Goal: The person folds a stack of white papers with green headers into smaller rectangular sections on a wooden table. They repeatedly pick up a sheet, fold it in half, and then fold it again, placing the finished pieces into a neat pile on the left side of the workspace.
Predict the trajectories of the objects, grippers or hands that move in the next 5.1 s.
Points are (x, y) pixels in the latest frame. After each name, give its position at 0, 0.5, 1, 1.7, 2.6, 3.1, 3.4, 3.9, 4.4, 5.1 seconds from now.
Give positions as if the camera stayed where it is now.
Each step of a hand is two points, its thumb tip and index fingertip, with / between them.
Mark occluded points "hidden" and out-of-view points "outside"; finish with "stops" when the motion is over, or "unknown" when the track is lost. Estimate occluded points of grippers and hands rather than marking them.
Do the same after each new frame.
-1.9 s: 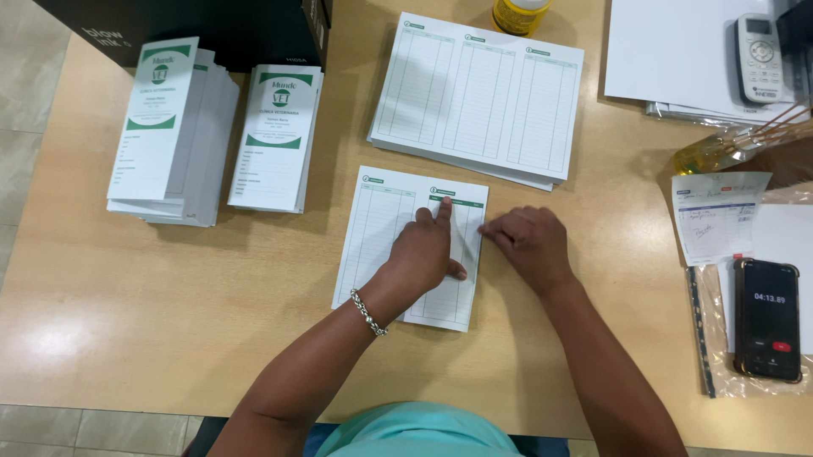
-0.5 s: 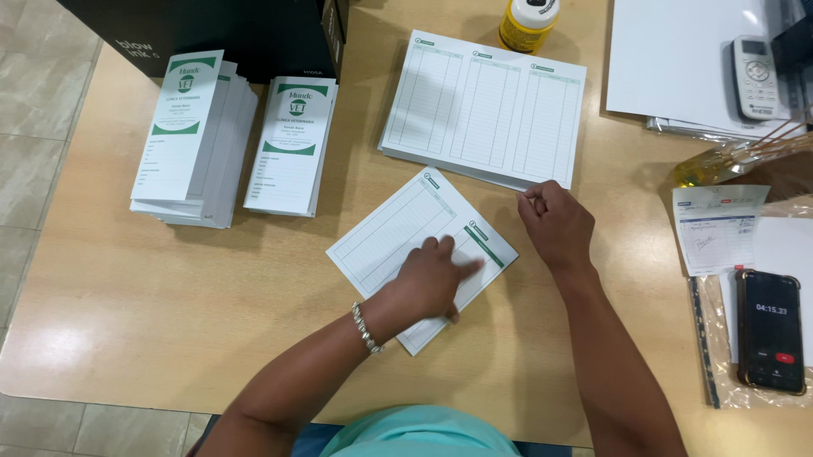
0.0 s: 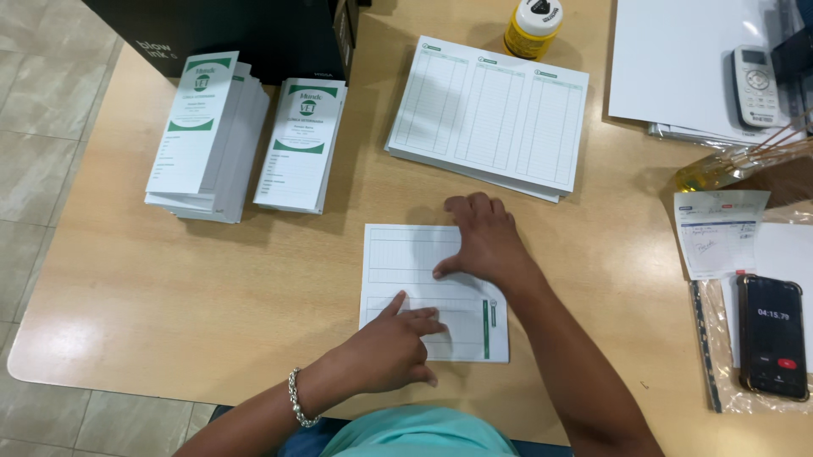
folded white and green brochure: (434, 292) (438, 278) (486, 268) (449, 267) (463, 246) (452, 257) stops
left hand: (435, 383)/(414, 370) (439, 350)/(434, 289) (450, 311)/(453, 262) (404, 249)/(405, 232) (487, 277)/(473, 203) (480, 279)/(464, 215) stops
right hand: (436, 277)/(448, 208) (463, 268)/(509, 246) (539, 279)/(543, 272) (440, 284)/(440, 249) (490, 265)/(507, 238) (486, 253)/(487, 234) (491, 247)/(485, 232) stops

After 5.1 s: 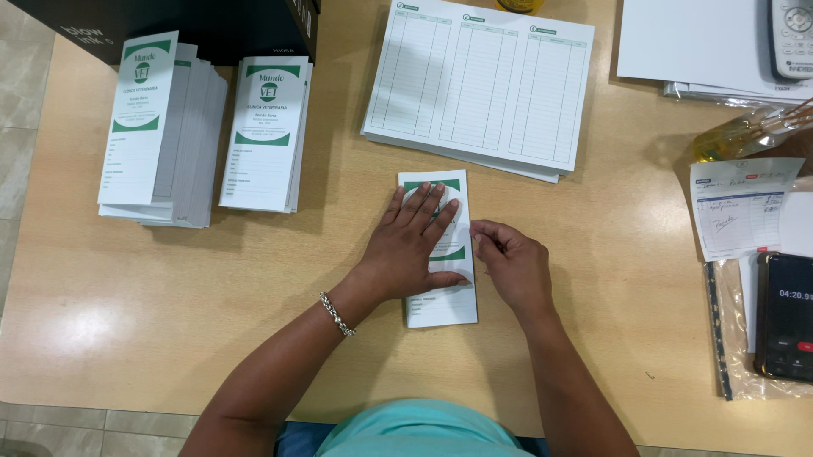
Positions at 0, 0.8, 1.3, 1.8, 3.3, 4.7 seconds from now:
folded white and green brochure: (438, 249) (459, 214) (448, 223) (462, 250) (452, 259) (346, 178)
left hand: (467, 278)/(456, 203) (444, 224)/(411, 198) (448, 266)/(400, 231) (447, 265)/(404, 252) (439, 287)/(445, 237) (344, 223)/(355, 207)
right hand: (482, 240)/(473, 228) (459, 290)/(457, 272) (483, 281)/(475, 259) (542, 229)/(549, 218) (486, 280)/(494, 281) (432, 275)/(426, 267)

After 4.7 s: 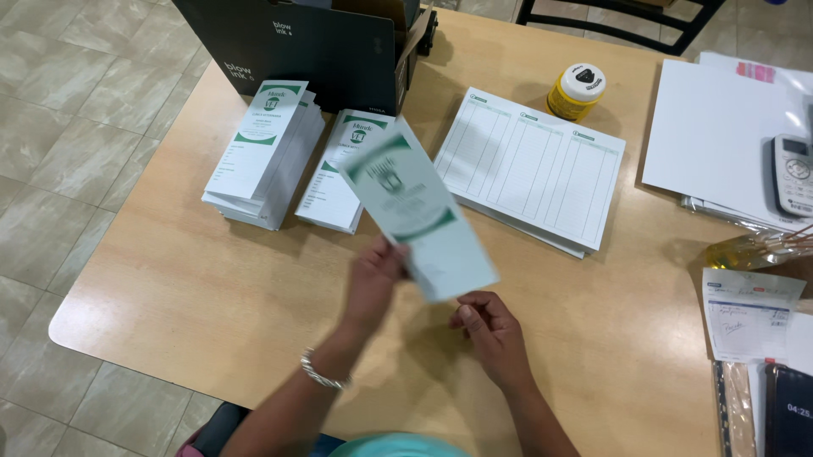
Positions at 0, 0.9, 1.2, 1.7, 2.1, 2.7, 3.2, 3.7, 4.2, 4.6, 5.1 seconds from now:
folded white and green brochure: (417, 209) (359, 174) (346, 169) (337, 176) (337, 172) (329, 172) stops
white sheet with green headers: (530, 166) (530, 166) (530, 166) (530, 166) (530, 166) (528, 162) (529, 162) (532, 160) (540, 158) (513, 204) (492, 278)
left hand: (406, 245)/(416, 235) (404, 198)/(339, 134) (380, 184)/(329, 136) (373, 189)/(319, 139) (375, 189)/(320, 136) (576, 238)/(574, 202) (582, 240)/(584, 217) (588, 229)/(586, 215) (564, 185)/(559, 199) (500, 247)/(499, 251) (423, 286)/(421, 292)
right hand: (465, 310)/(460, 303) (497, 295)/(489, 294) (499, 293)/(492, 292) (500, 292)/(491, 291) (501, 288)/(494, 288) (596, 259)/(608, 242) (599, 266)/(605, 239) (604, 264)/(616, 231) (607, 256)/(630, 232) (578, 273)/(637, 257) (538, 370)/(547, 364)

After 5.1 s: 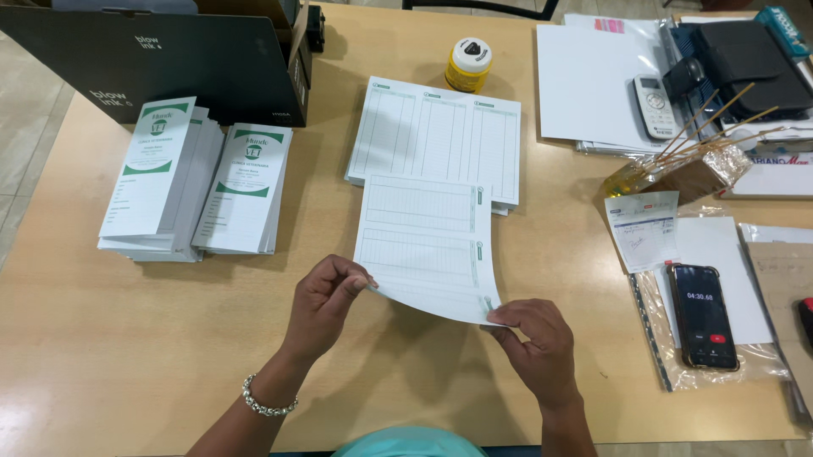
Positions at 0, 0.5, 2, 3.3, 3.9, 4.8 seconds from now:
white sheet with green headers: (426, 251) (434, 275) stops
left hand: (362, 277)/(362, 283) (361, 264)/(363, 270) (406, 301)/(410, 295) (420, 312)/(418, 314) (422, 314)/(424, 312) (418, 311)/(414, 306)
right hand: (488, 325)/(494, 318) (489, 329)/(488, 311) (421, 304)/(425, 298) (435, 306)/(433, 305) (436, 304)/(437, 304) (426, 304)/(422, 304)

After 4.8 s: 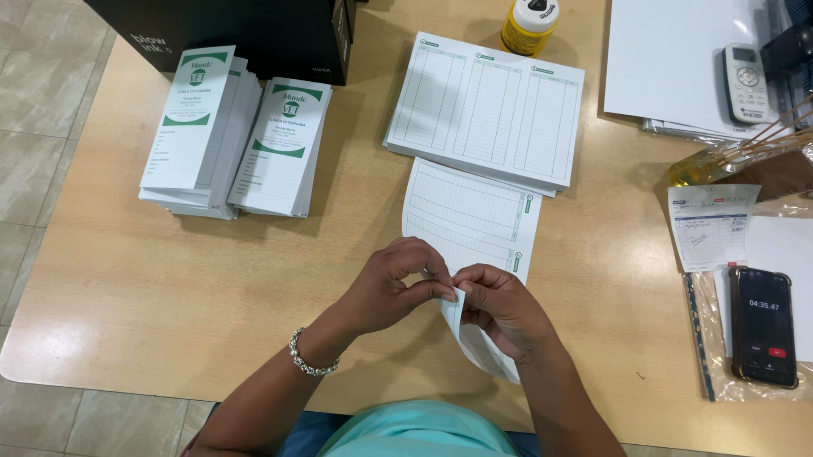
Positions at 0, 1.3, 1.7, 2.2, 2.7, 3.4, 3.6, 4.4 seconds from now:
white sheet with green headers: (469, 254) (459, 234) (469, 229) (530, 141) (540, 135) (531, 168) (538, 158) (450, 218)
left hand: (455, 291)/(451, 286) (379, 199)/(378, 211) (399, 208)/(394, 208) (391, 74)/(396, 78) (442, 100)/(427, 50) (458, 164)/(437, 87) (459, 165)/(451, 96) (392, 245)/(396, 246)
right hand: (461, 282)/(456, 282) (527, 276)/(522, 275) (553, 260)/(552, 262) (595, 218)/(600, 224) (596, 205)/(599, 198) (580, 216)/(624, 192) (569, 216)/(614, 175) (509, 306)/(502, 298)

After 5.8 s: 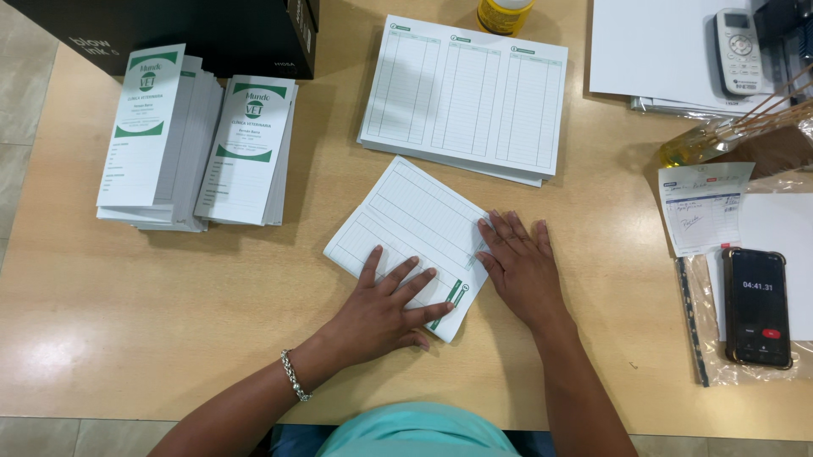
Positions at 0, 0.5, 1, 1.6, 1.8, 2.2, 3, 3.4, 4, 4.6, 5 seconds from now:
left hand: (430, 348)/(453, 305) (428, 350)/(451, 307) (429, 350)/(452, 307) (429, 350)/(450, 307) (428, 349)/(451, 307) (428, 350)/(449, 307) (444, 371)/(454, 302) (469, 270)/(467, 217) (464, 272)/(465, 205) (471, 271)/(464, 197) (458, 275)/(462, 198)
right hand: (479, 254)/(479, 224) (480, 253)/(477, 224) (482, 253)/(477, 224) (482, 252)/(477, 224) (482, 252)/(477, 224) (482, 253)/(478, 225) (483, 246)/(485, 215) (519, 257)/(526, 250) (478, 263)/(483, 267) (497, 206)/(509, 211) (485, 245)/(489, 245)

